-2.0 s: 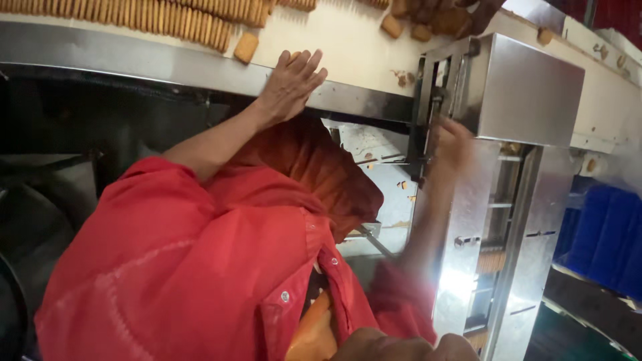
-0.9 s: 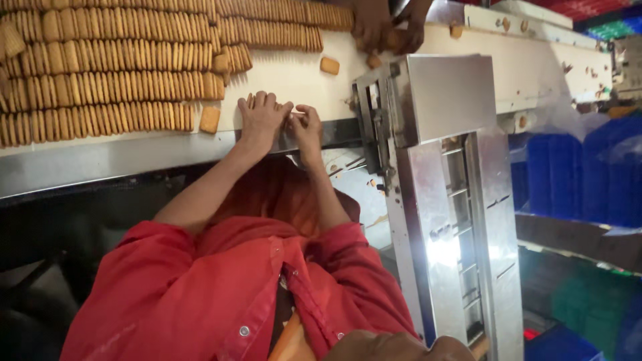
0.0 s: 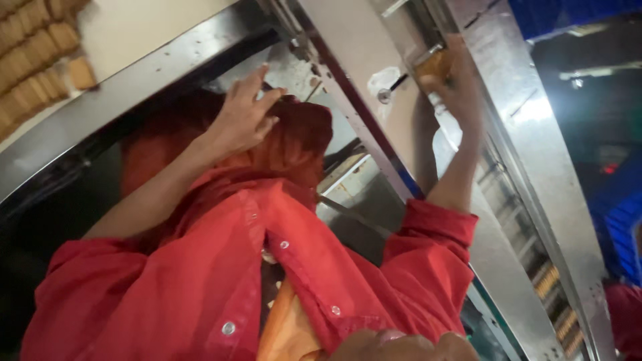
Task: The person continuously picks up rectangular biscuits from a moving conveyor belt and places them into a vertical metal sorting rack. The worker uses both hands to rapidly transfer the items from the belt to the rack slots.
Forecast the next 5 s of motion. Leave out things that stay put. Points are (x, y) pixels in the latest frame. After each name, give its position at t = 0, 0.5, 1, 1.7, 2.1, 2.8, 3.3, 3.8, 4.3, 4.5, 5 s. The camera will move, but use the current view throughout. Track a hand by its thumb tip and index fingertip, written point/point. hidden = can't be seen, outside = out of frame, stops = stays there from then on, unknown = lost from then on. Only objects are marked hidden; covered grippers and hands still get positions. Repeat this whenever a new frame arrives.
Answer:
stack of rectangular biscuits: hidden hidden (109, 83) outside (451, 15) hidden hidden hidden hidden hidden hidden
stack of rectangular biscuits: hidden hidden hidden (25, 81) (37, 86) (39, 114) (29, 115) (41, 104) (307, 108) (423, 110) (406, 128)
stack of rectangular biscuits: hidden hidden hidden hidden hidden (110, 19) (92, 28) (120, 52) (454, 138) (455, 158) (455, 158)
left hand: (273, 122)/(282, 92) (216, 137)/(217, 116) (38, 145)/(30, 132) (75, 79)/(55, 41) (85, 96)/(72, 82) (93, 110)/(73, 102) (90, 111)/(72, 102) (103, 106)/(88, 87) (261, 94)/(262, 80) (412, 151)/(435, 149) (381, 190)/(417, 186)
right hand: (435, 76)/(457, 37) (211, 85)/(208, 69) (113, 109)/(90, 71) (289, 7)/outside outside (106, 49)/(114, 1) (92, 68)/(68, 16) (115, 70)/(105, 38) (457, 133)/(463, 124) (514, 121)/(526, 112) (525, 142)/(523, 136)

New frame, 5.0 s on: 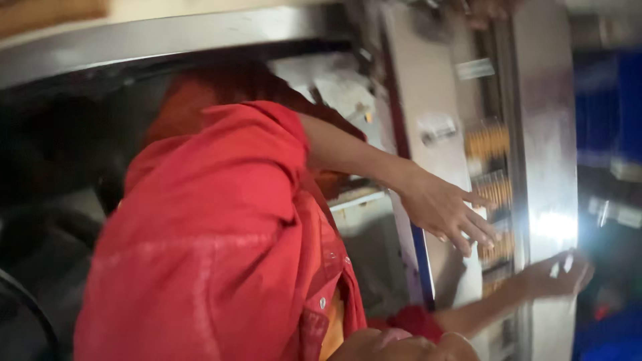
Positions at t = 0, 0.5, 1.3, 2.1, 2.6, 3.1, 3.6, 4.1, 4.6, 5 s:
stack of rectangular biscuits: hidden hidden (263, 51) (407, 142) (495, 197) hidden hidden hidden hidden hidden
stack of rectangular biscuits: hidden hidden (313, 46) (481, 230) (490, 251) (490, 251) hidden hidden hidden hidden
stack of rectangular biscuits: hidden hidden hidden hidden hidden hidden (181, 34) (181, 34) (175, 43) (170, 68)
left hand: (442, 232)/(476, 243) (272, 13)/outside (287, 78)/(288, 67) (402, 155)/(415, 153) (467, 233)/(472, 229) (304, 186)/(320, 183) (61, 103)/(59, 96) (76, 91)/(72, 81) (104, 88)/(80, 59) (101, 94)/(83, 70)
right hand: (570, 252)/(571, 246) (354, 50)/(357, 40) (299, 55)/(308, 29) (465, 230)/(506, 212) (561, 245)/(585, 244) (402, 168)/(405, 160) (166, 94)/(158, 59) (185, 90)/(175, 60) (191, 68)/(183, 29) (190, 75)/(192, 52)

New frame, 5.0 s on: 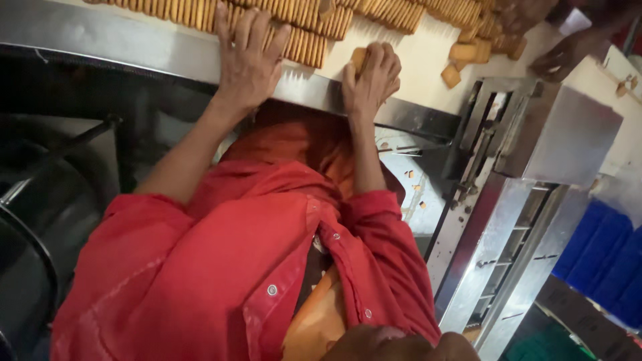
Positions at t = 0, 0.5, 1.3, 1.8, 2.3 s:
stack of rectangular biscuits: (364, 60) (576, 186) (505, 300) hidden hidden
stack of rectangular biscuits: hidden hidden hidden (369, 10) (403, 68)
left hand: (274, 60)/(279, 35) (267, 44)/(272, 23) (274, 49)/(270, 19) (275, 53)/(269, 35) (256, 63)/(256, 45)
right hand: (350, 64)/(368, 46) (533, 173)/(567, 167) (527, 201)/(530, 194) (345, 25)/outside (389, 73)/(407, 57)

